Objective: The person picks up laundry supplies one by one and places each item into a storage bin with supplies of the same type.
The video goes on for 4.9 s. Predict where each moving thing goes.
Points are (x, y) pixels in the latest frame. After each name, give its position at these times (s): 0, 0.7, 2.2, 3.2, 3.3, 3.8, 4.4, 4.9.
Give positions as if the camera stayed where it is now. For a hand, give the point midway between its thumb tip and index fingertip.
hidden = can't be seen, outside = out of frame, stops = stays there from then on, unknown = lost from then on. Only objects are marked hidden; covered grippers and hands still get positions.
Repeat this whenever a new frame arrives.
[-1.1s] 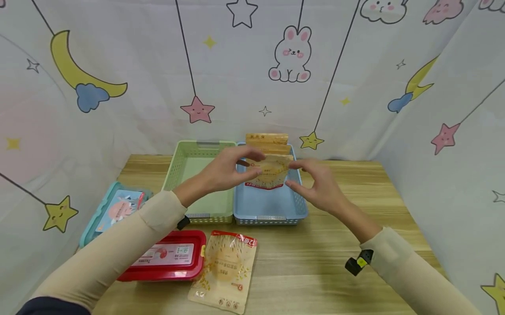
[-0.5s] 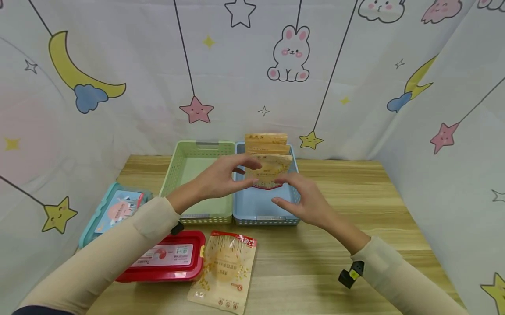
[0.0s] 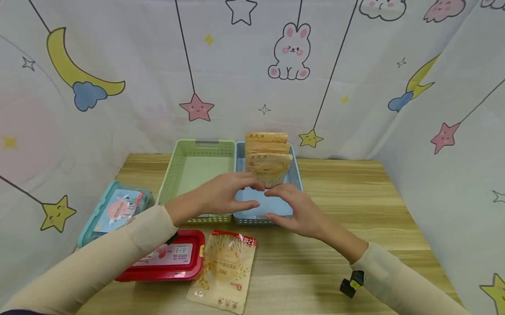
beige detergent pouch: (225, 270) (225, 270) (222, 274) (224, 272) (228, 270) (241, 268) (248, 251) (251, 242)
left hand: (257, 198) (252, 217) (237, 250) (240, 248) (240, 247) (236, 249) (231, 246) (232, 243)
right hand: (261, 205) (256, 224) (244, 265) (248, 262) (250, 260) (260, 251) (263, 236) (270, 234)

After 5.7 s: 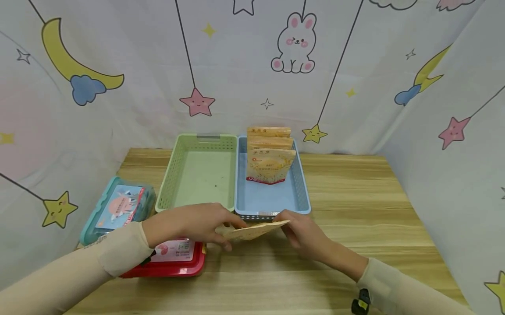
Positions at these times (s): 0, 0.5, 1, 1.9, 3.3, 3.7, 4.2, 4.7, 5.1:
beige detergent pouch: (256, 231) (260, 211) (262, 196) (273, 171) (275, 168) (277, 169) (276, 166) (272, 168) (272, 174)
left hand: (236, 238) (229, 221) (237, 200) (249, 172) (253, 172) (254, 172) (253, 169) (250, 172) (247, 179)
right hand: (271, 222) (276, 208) (280, 197) (295, 175) (294, 163) (294, 164) (292, 163) (288, 163) (288, 169)

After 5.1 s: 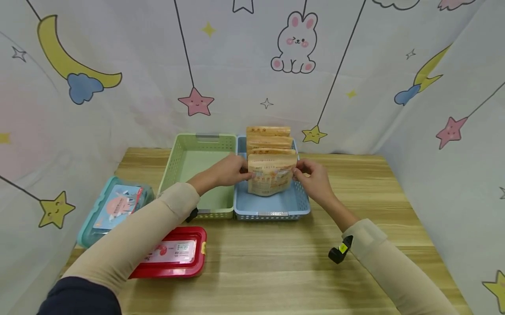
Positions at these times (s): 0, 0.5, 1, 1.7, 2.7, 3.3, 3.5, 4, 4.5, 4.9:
left hand: (247, 179) (248, 181) (250, 177) (250, 179) (246, 174) (245, 174) (244, 173) (241, 171) (236, 162) (236, 153)
right hand: (287, 169) (287, 173) (287, 171) (288, 174) (287, 171) (290, 170) (291, 170) (294, 167) (296, 163) (296, 160)

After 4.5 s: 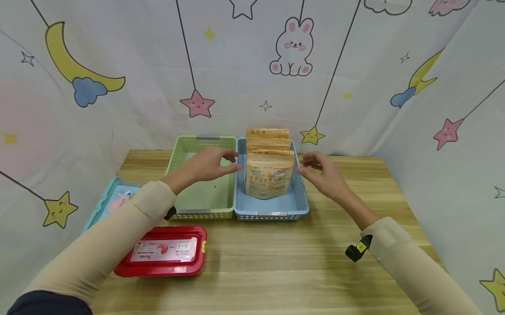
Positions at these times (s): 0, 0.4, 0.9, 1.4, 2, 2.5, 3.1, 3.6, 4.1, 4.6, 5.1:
left hand: (236, 163) (236, 154) (237, 149) (237, 152) (228, 171) (222, 185) (208, 207) (203, 216) (196, 229) (196, 232) (191, 236)
right hand: (295, 164) (294, 161) (295, 155) (290, 158) (273, 170) (259, 182) (239, 196) (224, 214) (210, 229) (199, 235) (200, 239)

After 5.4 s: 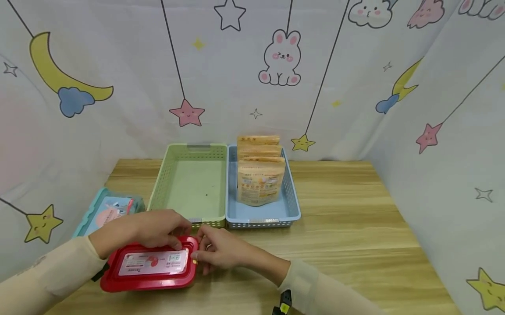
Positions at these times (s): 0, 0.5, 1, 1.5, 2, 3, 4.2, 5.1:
red lidded laundry pod box: (153, 262) (152, 263) (152, 263) (152, 263) (158, 267) (177, 268) (184, 272) (193, 271)
left hand: (183, 245) (182, 245) (183, 243) (183, 244) (185, 243) (195, 238) (185, 248) (193, 248)
right hand: (191, 249) (191, 249) (191, 249) (190, 248) (195, 247) (210, 252) (217, 251) (211, 265)

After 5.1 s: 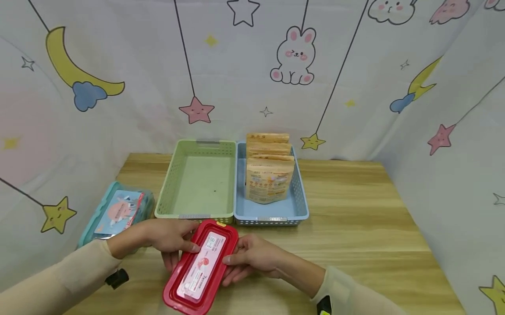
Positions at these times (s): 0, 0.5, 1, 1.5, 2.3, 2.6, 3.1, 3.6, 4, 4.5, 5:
red lidded laundry pod box: (202, 266) (202, 266) (202, 267) (205, 258) (202, 220) (202, 211) (203, 187) (199, 169) (195, 163) (191, 164) (199, 169)
left hand: (201, 243) (201, 242) (199, 244) (196, 238) (192, 203) (190, 195) (188, 177) (184, 160) (180, 154) (177, 158) (185, 164)
right hand: (219, 261) (219, 260) (217, 262) (222, 251) (223, 213) (221, 204) (221, 180) (214, 164) (209, 157) (205, 157) (212, 163)

